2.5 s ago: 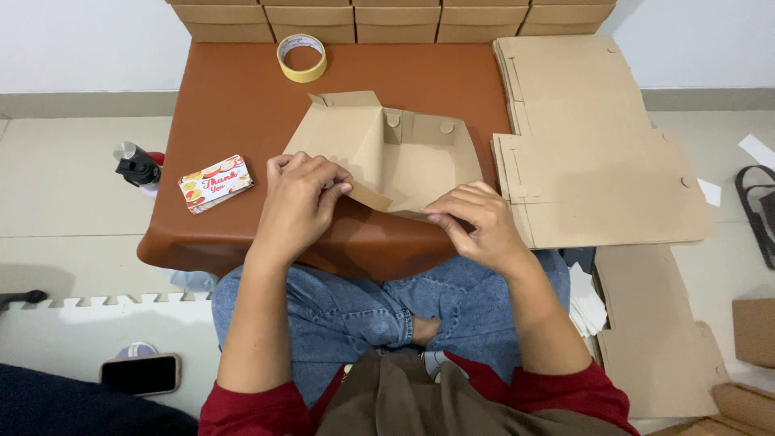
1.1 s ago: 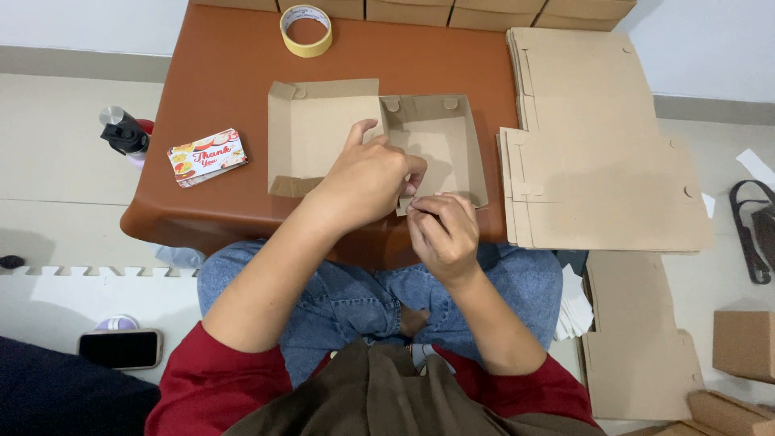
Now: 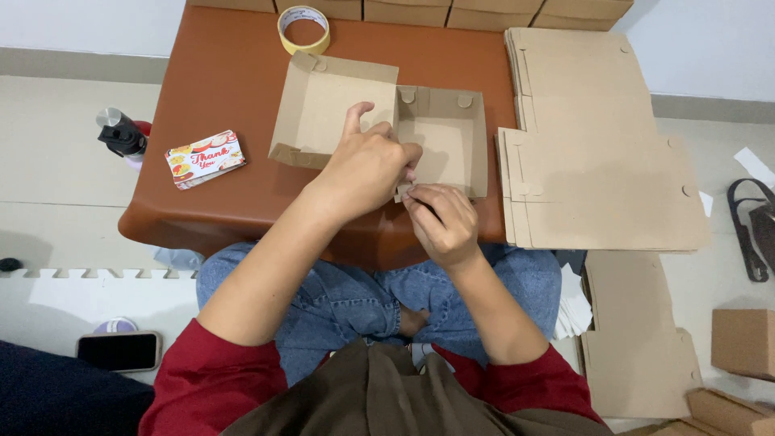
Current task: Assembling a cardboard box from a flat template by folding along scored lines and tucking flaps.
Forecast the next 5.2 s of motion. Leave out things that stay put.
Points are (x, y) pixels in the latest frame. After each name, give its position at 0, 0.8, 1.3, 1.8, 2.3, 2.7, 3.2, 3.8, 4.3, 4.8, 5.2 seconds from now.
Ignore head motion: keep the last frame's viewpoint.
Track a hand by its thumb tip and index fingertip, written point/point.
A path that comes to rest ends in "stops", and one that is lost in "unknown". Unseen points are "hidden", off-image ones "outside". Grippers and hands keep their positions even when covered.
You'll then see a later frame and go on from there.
brown cardboard box with hinged lid: (385, 133) (387, 127) (384, 122) (371, 141) (377, 137) (383, 137) (388, 136) (382, 134) (437, 152) (457, 147) (454, 148)
left hand: (408, 175)/(400, 172) (389, 181)/(394, 162) (382, 191)/(396, 143) (295, 215)/(286, 201) (341, 216)/(321, 201) (353, 221)/(342, 215) (355, 227)/(350, 210) (375, 230)/(361, 215) (385, 217)/(402, 189) (470, 214)/(456, 205) (467, 218)/(466, 223)
right hand: (406, 190)/(409, 205) (415, 180)/(413, 190) (412, 191)/(401, 181) (412, 201)/(401, 178) (366, 209)/(364, 204) (369, 213)/(369, 226) (369, 214)/(369, 223) (377, 203)/(371, 206) (526, 177)/(529, 187) (499, 222)/(504, 205) (496, 226)/(492, 208)

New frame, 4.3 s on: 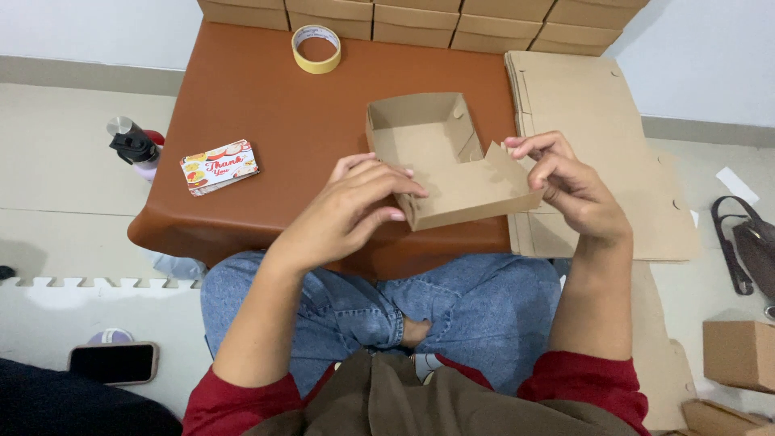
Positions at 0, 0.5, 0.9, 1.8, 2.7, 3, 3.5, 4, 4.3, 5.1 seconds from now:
brown cardboard box with hinged lid: (446, 163) (464, 160) (462, 160) (464, 158) (432, 127) (428, 124) (418, 110) stops
Thank You card: (219, 166) (219, 166) (219, 166) (219, 166) (219, 166) (219, 166) (219, 166) (218, 163) (220, 164) (362, 119)
left hand: (402, 222)/(419, 196) (483, 220)/(471, 211) (479, 225)/(478, 228) (488, 231)/(480, 231) (396, 215)/(407, 198) (400, 207)/(396, 188) (307, 185)/(307, 158) (211, 187)/(208, 170) (214, 183)/(210, 175) (333, 129)/(333, 139)
right hand: (532, 187)/(535, 196) (508, 229)/(513, 212) (505, 233)/(502, 215) (500, 244)/(507, 233) (520, 120)/(548, 70) (437, 212)/(439, 204) (397, 215)/(403, 172) (251, 178)/(242, 164) (248, 168)/(250, 168) (407, 128)/(404, 127)

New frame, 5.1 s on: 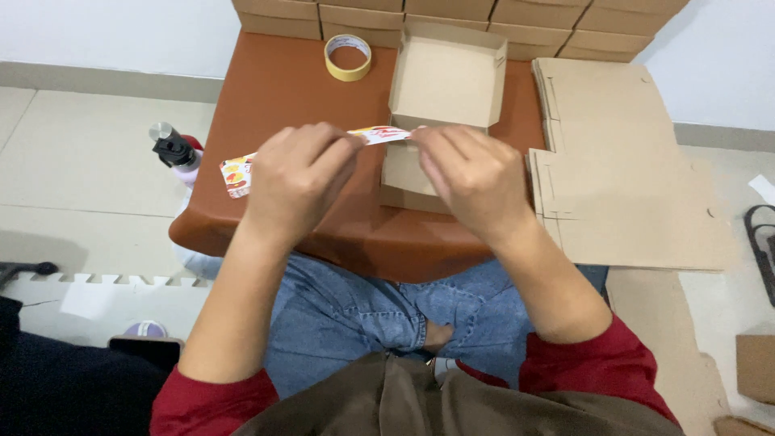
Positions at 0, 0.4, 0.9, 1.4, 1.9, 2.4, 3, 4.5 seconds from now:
brown cardboard box with hinged lid: (443, 117) (443, 117) (443, 117) (443, 117) (430, 130) (426, 167) (425, 171) (270, 86)
Thank You card: (380, 134) (427, 161) (423, 170) (427, 175) (427, 175) (427, 175) hidden hidden
left hand: (351, 144)/(351, 154) (399, 145)/(401, 156) (392, 160)/(397, 171) (396, 97)/(366, 70) (371, 111)/(374, 111) (366, 143)/(386, 108) (372, 201)/(389, 170) (222, 116)/(221, 101)
right hand: (423, 143)/(421, 141) (453, 164)/(450, 165) (446, 179)/(447, 176) (504, 89)/(516, 95) (488, 125)/(481, 111) (491, 169)/(476, 130) (471, 209)/(469, 172) (319, 112)/(305, 92)

